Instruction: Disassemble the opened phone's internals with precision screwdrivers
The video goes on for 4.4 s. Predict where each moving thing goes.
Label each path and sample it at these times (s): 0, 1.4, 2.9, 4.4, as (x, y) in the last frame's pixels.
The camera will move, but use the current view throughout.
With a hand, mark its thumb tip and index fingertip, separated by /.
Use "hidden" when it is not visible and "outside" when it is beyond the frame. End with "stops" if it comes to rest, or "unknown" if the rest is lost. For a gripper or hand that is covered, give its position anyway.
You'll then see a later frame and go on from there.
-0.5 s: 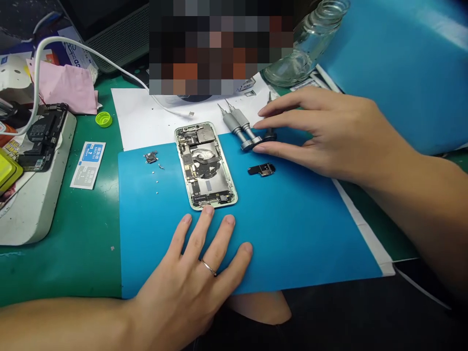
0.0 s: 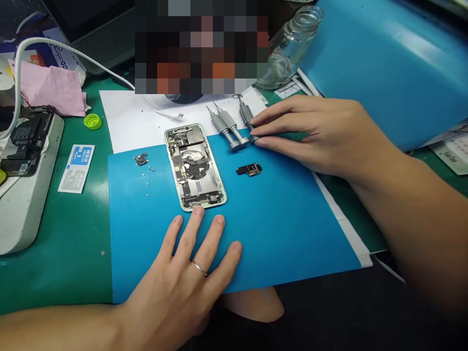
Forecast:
gray precision screwdriver: (246, 114) (226, 125) (293, 87) (238, 95)
right hand: (256, 140)/(248, 142) (227, 151)/(212, 144) (309, 64)/(308, 70) (248, 105)/(240, 93)

